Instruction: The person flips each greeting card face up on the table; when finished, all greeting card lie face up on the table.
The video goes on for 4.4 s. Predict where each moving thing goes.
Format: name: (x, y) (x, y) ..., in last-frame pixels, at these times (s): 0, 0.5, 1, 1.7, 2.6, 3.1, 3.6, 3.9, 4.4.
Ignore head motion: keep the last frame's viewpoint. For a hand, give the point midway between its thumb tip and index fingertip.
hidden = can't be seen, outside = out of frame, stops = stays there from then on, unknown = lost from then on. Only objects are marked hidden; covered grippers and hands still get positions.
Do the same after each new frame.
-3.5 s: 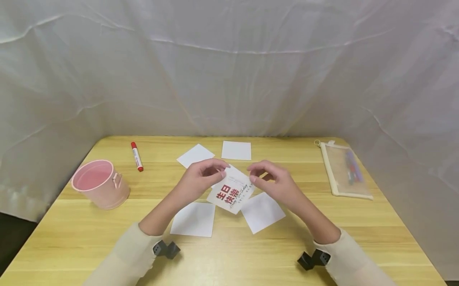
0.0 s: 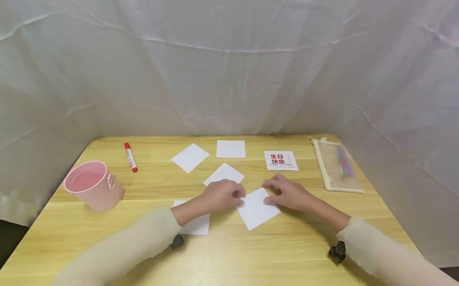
white card with red calligraphy: (257, 208) (258, 207) (256, 203) (231, 177) (231, 172) (234, 171) (235, 180) (236, 188) (263, 188)
left hand: (245, 200) (244, 200) (240, 194) (212, 169) (213, 170) (226, 185) (218, 176) (220, 179) (248, 176)
right hand: (265, 193) (267, 194) (268, 189) (250, 178) (248, 179) (252, 172) (255, 166) (251, 173) (276, 173)

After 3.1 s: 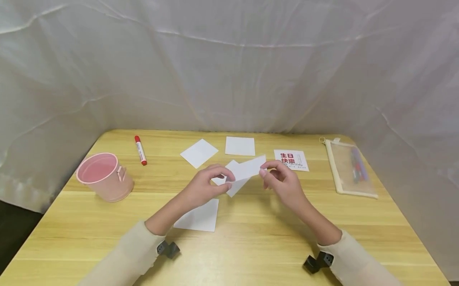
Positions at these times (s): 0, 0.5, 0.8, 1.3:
white card with red calligraphy: (244, 170) (244, 179) (245, 187) (272, 188)
left hand: (234, 183) (227, 174) (229, 177) (257, 175)
right hand: (262, 171) (265, 165) (260, 172) (286, 174)

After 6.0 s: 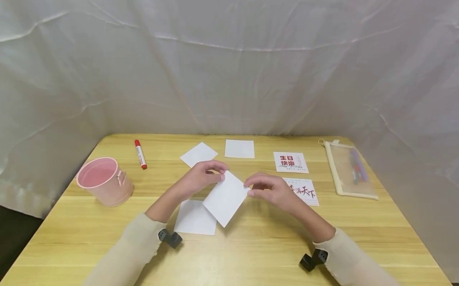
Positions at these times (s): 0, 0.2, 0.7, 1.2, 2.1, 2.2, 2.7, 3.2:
white card with red calligraphy: (227, 198) (229, 201) (241, 183) (241, 184) (247, 189) stops
left hand: (228, 174) (229, 173) (226, 168) (227, 169) (233, 177) (234, 177) (235, 177) (231, 147)
right hand: (248, 190) (250, 189) (263, 172) (264, 172) (260, 177) (261, 178) (261, 179) (251, 149)

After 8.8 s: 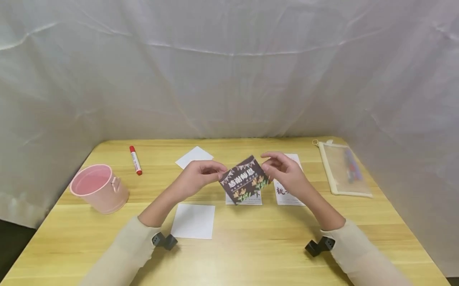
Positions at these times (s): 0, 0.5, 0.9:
dark floral card with white back: (245, 180) (243, 177) (244, 162)
left hand: (227, 174) (226, 168) (229, 151)
right hand: (264, 164) (255, 162) (254, 151)

